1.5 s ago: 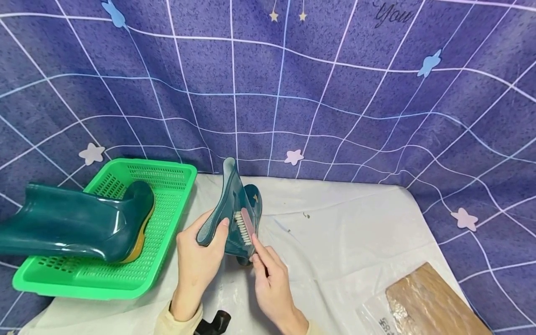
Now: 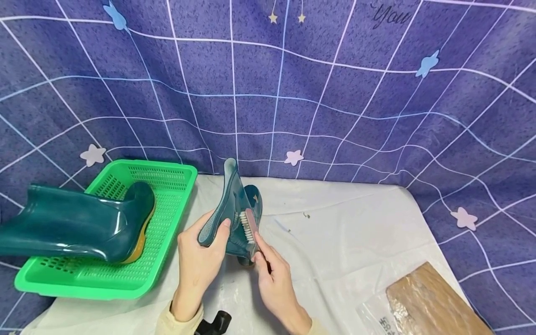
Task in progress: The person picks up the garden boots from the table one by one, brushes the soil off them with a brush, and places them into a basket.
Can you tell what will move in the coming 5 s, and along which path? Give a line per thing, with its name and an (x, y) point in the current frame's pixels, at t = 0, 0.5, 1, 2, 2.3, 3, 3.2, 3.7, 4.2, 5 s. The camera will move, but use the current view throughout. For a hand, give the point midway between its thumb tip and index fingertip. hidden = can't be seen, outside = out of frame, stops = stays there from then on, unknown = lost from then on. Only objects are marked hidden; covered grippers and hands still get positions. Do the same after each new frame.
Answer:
teal rubber boot: (234, 214) (234, 215) (235, 215) (231, 213) (229, 220) (224, 222) stops
pink scrubbing brush: (252, 230) (251, 231) (257, 236) (251, 236) (265, 227) (264, 217) (269, 218) (269, 210) stops
left hand: (222, 215) (221, 215) (222, 215) (221, 222) (209, 226) (201, 225) stops
right hand: (249, 243) (245, 245) (248, 244) (253, 245) (264, 234) (265, 223) (268, 221) (268, 217) stops

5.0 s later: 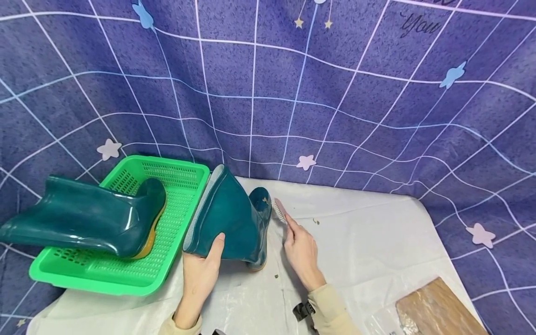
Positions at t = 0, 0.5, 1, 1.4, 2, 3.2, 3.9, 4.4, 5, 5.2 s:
pink scrubbing brush: (282, 212) (280, 209) (279, 210) (282, 209) (277, 213) (274, 206) (282, 205) (281, 200) (274, 206) (280, 205)

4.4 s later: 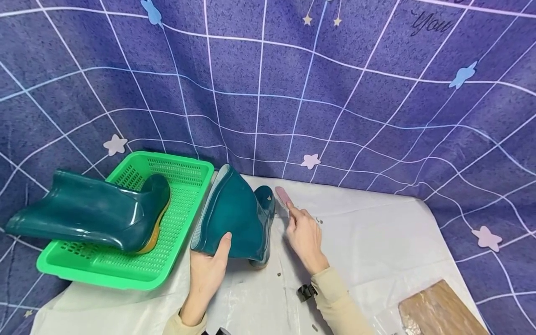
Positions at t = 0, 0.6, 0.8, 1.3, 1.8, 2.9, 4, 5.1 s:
pink scrubbing brush: (285, 199) (278, 204) (284, 203) (276, 201) (288, 207) (282, 215) (264, 221) (297, 238)
left hand: (219, 226) (219, 227) (219, 226) (220, 227) (218, 227) (220, 227) (218, 227) (227, 212)
right hand: (282, 211) (280, 212) (282, 211) (277, 209) (283, 214) (281, 221) (269, 233) (302, 247)

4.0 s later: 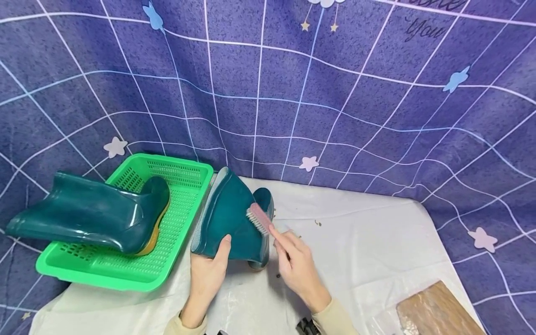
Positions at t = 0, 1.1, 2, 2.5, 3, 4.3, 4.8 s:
teal rubber boot: (238, 224) (249, 223) (253, 225) (257, 225) (261, 227) (257, 239) (255, 229)
pink scrubbing brush: (263, 222) (295, 239) (317, 249) (312, 250) (314, 249) stops
left hand: (217, 228) (226, 213) (222, 198) (234, 190) (245, 190) (237, 194) (219, 195)
right hand: (268, 234) (300, 248) (318, 255) (313, 258) (315, 258) stops

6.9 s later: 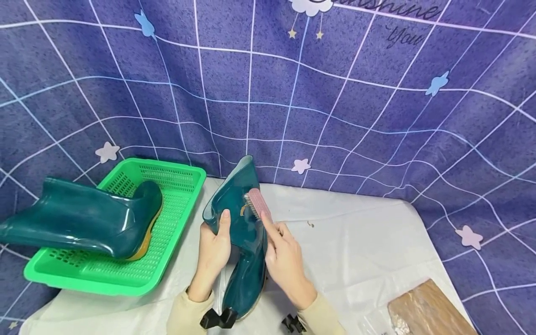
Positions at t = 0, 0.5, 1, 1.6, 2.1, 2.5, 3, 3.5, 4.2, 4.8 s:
pink scrubbing brush: (260, 206) (260, 210) (258, 210) (260, 209) (261, 211) (259, 212) (255, 215) (251, 220) (256, 215) (260, 220)
right hand: (263, 225) (261, 228) (257, 230) (259, 228) (260, 231) (259, 232) (258, 233) (254, 236) (258, 233) (267, 233)

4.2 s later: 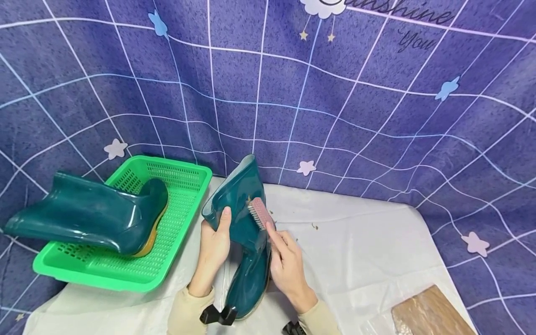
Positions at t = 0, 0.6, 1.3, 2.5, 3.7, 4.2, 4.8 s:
teal rubber boot: (247, 233) (246, 235) (245, 235) (241, 229) stops
pink scrubbing brush: (262, 215) (266, 220) (268, 224) (305, 211) (302, 211) (296, 212) (293, 214)
left hand: (223, 205) (221, 205) (224, 206) (207, 205) (236, 200) (233, 199) (233, 187)
right hand: (264, 233) (273, 234) (279, 234) (308, 222) (306, 223) (301, 225) (298, 226)

